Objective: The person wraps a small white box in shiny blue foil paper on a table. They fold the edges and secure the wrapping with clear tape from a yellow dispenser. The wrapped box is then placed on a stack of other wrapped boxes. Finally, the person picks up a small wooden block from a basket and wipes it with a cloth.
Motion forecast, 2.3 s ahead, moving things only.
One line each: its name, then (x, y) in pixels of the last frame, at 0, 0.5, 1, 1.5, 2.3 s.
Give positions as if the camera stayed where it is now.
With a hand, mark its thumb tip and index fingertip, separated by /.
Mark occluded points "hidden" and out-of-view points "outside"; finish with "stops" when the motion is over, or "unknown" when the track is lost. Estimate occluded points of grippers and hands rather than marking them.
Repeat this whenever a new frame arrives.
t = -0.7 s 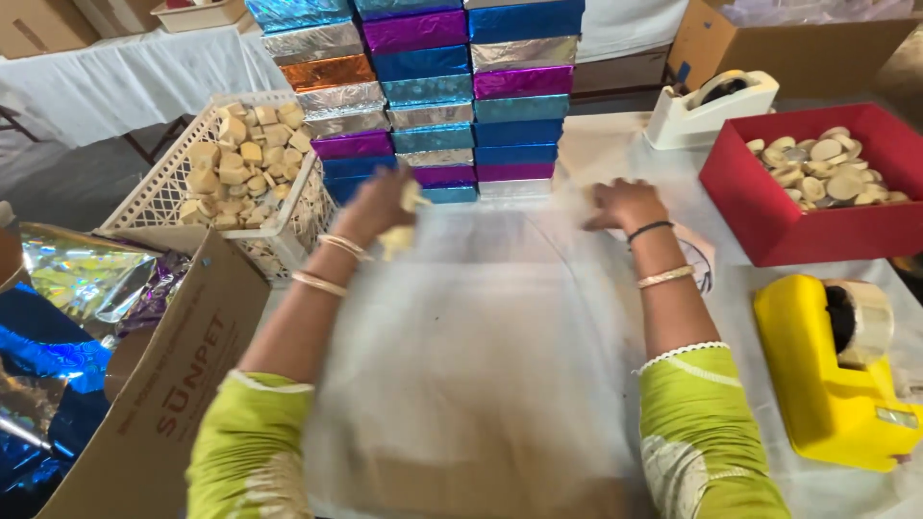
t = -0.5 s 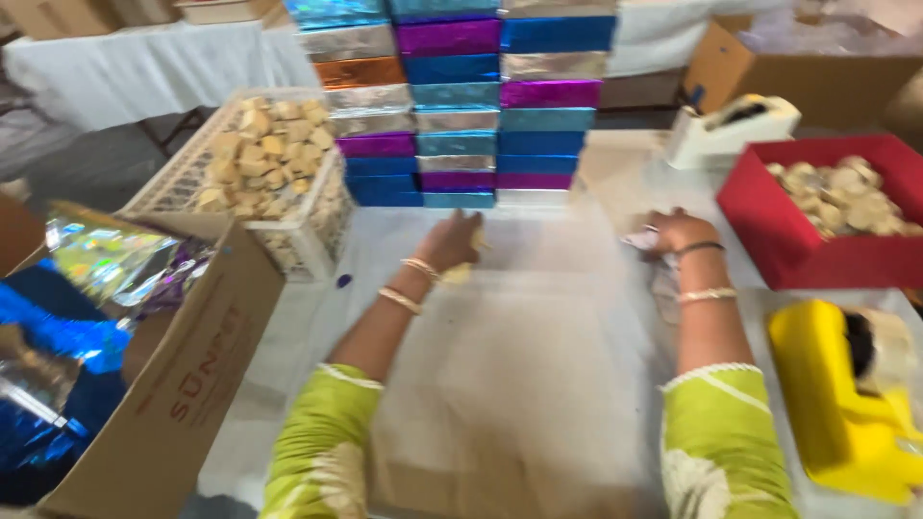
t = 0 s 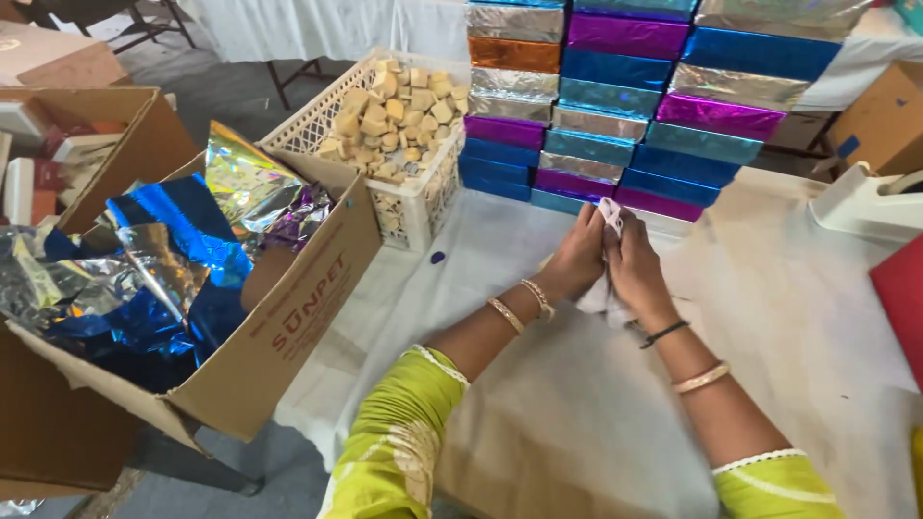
white cloth: (606, 267) (643, 287) (640, 262) (638, 294) (688, 257)
small round wooden block: (592, 245) (640, 241) (620, 237) (626, 242) (566, 268)
left hand: (599, 249)/(613, 218) (644, 265)/(646, 216) (630, 263)/(632, 205) (633, 268)/(631, 205) (565, 288)/(570, 253)
right hand: (606, 231)/(613, 219) (667, 213)/(637, 213) (669, 214)/(647, 212) (650, 227)/(627, 228) (731, 191)/(717, 186)

